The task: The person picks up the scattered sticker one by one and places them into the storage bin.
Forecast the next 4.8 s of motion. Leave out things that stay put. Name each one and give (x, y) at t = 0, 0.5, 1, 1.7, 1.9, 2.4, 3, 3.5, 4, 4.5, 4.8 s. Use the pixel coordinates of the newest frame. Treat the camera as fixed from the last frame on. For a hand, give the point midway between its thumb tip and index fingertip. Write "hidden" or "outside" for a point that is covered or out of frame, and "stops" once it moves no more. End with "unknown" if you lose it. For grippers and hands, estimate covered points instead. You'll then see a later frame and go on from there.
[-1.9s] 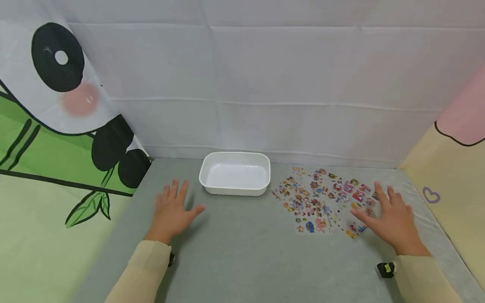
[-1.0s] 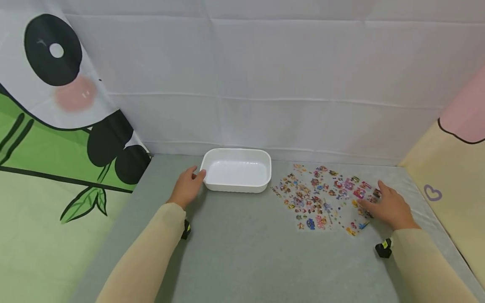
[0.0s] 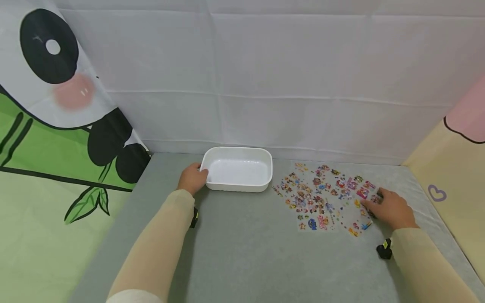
clear sticker sheet with large pink characters: (367, 193) (367, 193) (367, 192) (369, 190) (369, 190) (368, 189) (366, 188) (363, 190) (368, 186) (371, 174) (369, 171)
right hand: (364, 195) (365, 196) (371, 195) (374, 192) (374, 192) (374, 193) (374, 194) (375, 190) (379, 185) (385, 175) (382, 171)

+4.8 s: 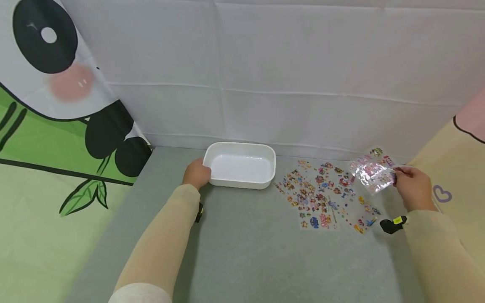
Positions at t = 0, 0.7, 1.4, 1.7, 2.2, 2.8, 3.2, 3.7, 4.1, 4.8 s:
clear sticker sheet with large pink characters: (374, 170) (344, 171) (307, 170) (294, 169) (278, 168) (261, 165) (253, 164) (249, 165) (249, 167) (245, 171)
right hand: (387, 170) (360, 169) (321, 168) (306, 165) (291, 160) (272, 158) (262, 157) (257, 157) stops

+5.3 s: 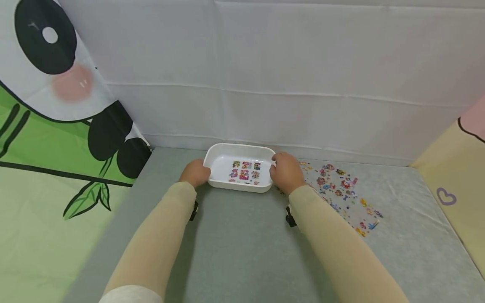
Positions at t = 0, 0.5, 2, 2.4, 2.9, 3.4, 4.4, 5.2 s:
right hand: (265, 163) (268, 167) (341, 193) (361, 204) (369, 206) (365, 211) stops

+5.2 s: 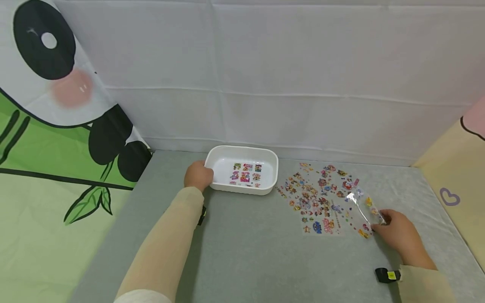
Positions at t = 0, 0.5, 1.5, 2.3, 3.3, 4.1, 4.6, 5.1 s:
clear sticker sheet with small yellow and blue stickers: (363, 213) (362, 211) (364, 203) (363, 199) (350, 185) (322, 180) (314, 177) (294, 175)
right hand: (369, 218) (370, 216) (371, 207) (368, 203) (357, 190) (327, 182) (318, 174) (301, 171)

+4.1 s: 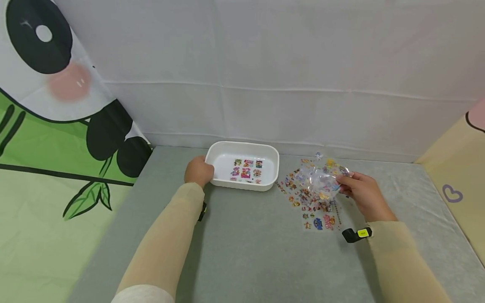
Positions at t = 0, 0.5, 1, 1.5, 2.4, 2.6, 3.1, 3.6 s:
clear sticker sheet with small yellow and blue stickers: (323, 177) (314, 174) (294, 172) (275, 167) (253, 165) (251, 165) (251, 165) (246, 169)
right hand: (329, 178) (319, 171) (302, 167) (283, 160) (259, 156) stops

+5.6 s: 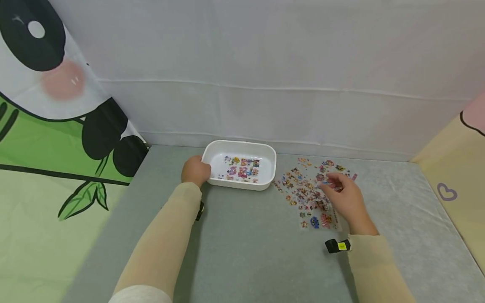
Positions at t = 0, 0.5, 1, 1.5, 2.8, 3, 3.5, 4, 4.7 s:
right hand: (316, 178) (321, 188) (317, 196) (317, 197) (317, 198) (318, 199) (317, 202) (315, 192) (319, 204)

